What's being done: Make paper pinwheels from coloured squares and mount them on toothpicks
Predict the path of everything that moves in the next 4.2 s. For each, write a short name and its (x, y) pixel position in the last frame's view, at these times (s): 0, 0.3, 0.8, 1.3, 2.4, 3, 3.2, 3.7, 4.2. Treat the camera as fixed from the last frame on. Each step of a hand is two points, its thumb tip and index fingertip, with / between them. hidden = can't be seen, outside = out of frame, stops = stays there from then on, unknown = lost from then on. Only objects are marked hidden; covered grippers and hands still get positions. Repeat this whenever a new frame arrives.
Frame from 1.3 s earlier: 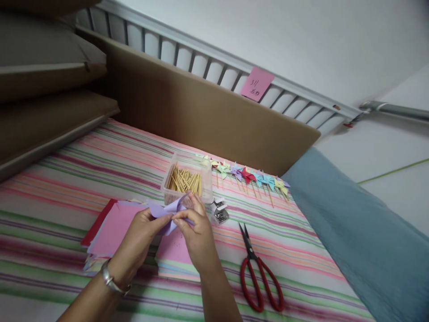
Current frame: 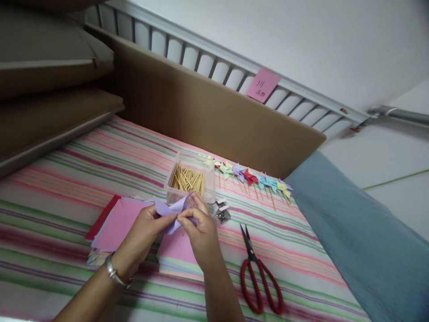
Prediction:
purple paper pinwheel: (176, 212) (176, 213) (177, 215) (181, 217) (180, 216) (177, 211) (163, 201) (163, 200) (155, 195)
left hand: (179, 213)/(181, 209) (180, 214)/(180, 214) (184, 216)/(184, 211) (186, 219)/(187, 213) (184, 217)/(187, 211) (177, 211)/(179, 210) (168, 201)/(168, 200) (166, 201)/(164, 201) (158, 201)/(157, 190)
right hand: (181, 218)/(177, 219) (182, 218)/(180, 220) (184, 218)/(183, 221) (186, 217)/(185, 221) (186, 219)/(187, 202) (189, 212)/(206, 187) (211, 204)/(218, 189) (209, 204)/(211, 193) (211, 204)/(211, 195)

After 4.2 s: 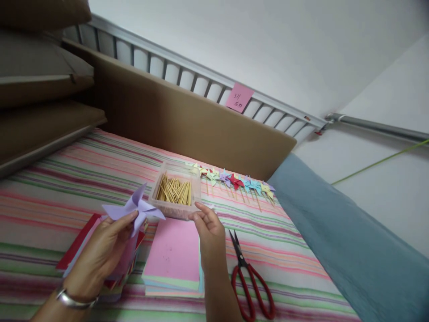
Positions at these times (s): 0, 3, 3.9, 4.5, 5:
purple paper pinwheel: (137, 209) (148, 231) (164, 239) stops
wooden toothpick: hidden (197, 216) (189, 226) stops
left hand: (140, 215)/(140, 204) (151, 230)/(150, 224) (151, 235)/(161, 231) stops
right hand: (195, 213)/(195, 204) (195, 214)/(193, 216) (180, 226)/(183, 225) stops

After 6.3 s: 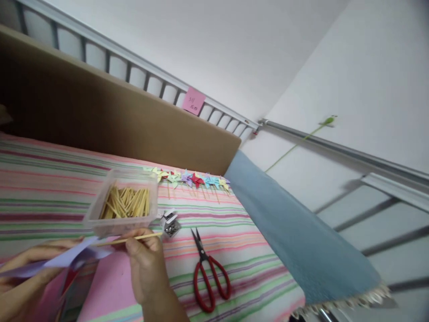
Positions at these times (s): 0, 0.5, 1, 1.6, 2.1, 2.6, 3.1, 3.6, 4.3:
purple paper pinwheel: hidden hidden hidden (75, 235) (66, 239) (75, 244) (74, 249) (76, 248) (72, 254)
wooden toothpick: (127, 239) (127, 240) (129, 238) (126, 240) (121, 245) (130, 237) (126, 239) (118, 247) (111, 250)
right hand: (127, 242)/(128, 237) (132, 241)/(130, 234) (135, 241)/(131, 244) (133, 241)/(129, 248) (129, 245)/(125, 252) (131, 239)/(131, 244) (127, 240)/(128, 244) (120, 249)/(121, 252) (118, 254)/(114, 257)

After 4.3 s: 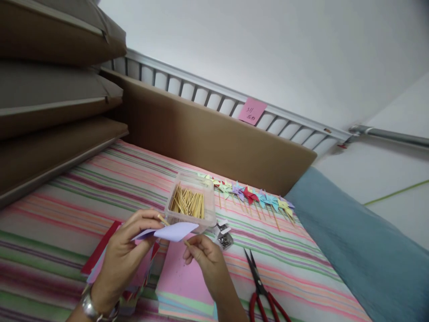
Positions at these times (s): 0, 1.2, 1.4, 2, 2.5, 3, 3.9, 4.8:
purple paper pinwheel: (169, 233) (172, 235) (172, 234) (171, 235) (173, 236) (174, 237) (186, 253) (187, 255)
wooden toothpick: (184, 240) (185, 242) (185, 242) (185, 242) (183, 239) (184, 238) (193, 242) (187, 243)
left hand: (155, 231)/(162, 228) (156, 235)/(163, 231) (156, 235)/(162, 232) (157, 235)/(162, 232) (158, 234)/(164, 233) (159, 235)/(164, 234) (175, 249)/(181, 250) (173, 247)/(185, 247)

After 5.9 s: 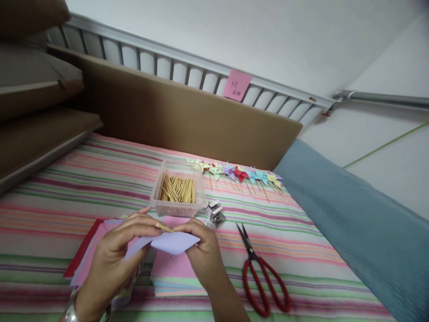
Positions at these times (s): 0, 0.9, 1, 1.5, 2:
purple paper pinwheel: (168, 242) (166, 243) (165, 243) (165, 241) (158, 225)
left hand: (153, 239)/(162, 235) (151, 239)/(158, 236) (150, 238)/(157, 237) (151, 236)/(155, 237) (157, 223)/(149, 209)
right hand: (178, 235)/(170, 231) (175, 239)/(166, 230) (175, 240)/(166, 229) (173, 237)/(164, 231) (173, 234)/(161, 234)

